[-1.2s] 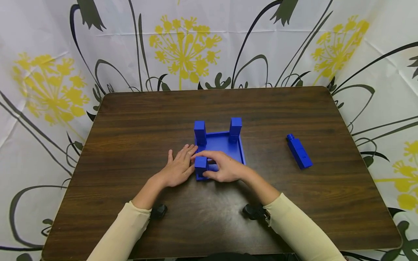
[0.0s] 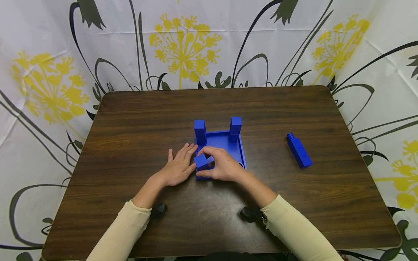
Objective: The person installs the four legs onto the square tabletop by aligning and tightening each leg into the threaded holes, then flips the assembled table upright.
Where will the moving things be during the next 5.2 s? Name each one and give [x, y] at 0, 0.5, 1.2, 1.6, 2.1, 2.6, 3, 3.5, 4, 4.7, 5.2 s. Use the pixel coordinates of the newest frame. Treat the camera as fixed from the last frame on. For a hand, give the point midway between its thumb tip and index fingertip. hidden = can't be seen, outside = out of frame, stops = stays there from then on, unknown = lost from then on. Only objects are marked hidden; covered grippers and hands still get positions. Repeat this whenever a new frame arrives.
right hand: [190, 166] [190, 165] [191, 164] [191, 165] [191, 164] [191, 164] [191, 165] [196, 163] [239, 153] [290, 147] [288, 150]

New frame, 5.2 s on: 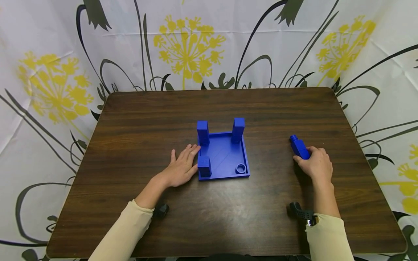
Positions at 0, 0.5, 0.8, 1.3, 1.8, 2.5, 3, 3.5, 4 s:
blue square table leg: [302, 152] [301, 150] [304, 149] [311, 141] [312, 137] [271, 142] [249, 156] [246, 160] [245, 160]
right hand: [292, 152] [293, 154] [295, 151] [301, 140] [299, 133] [260, 140] [238, 154] [233, 159] [233, 156]

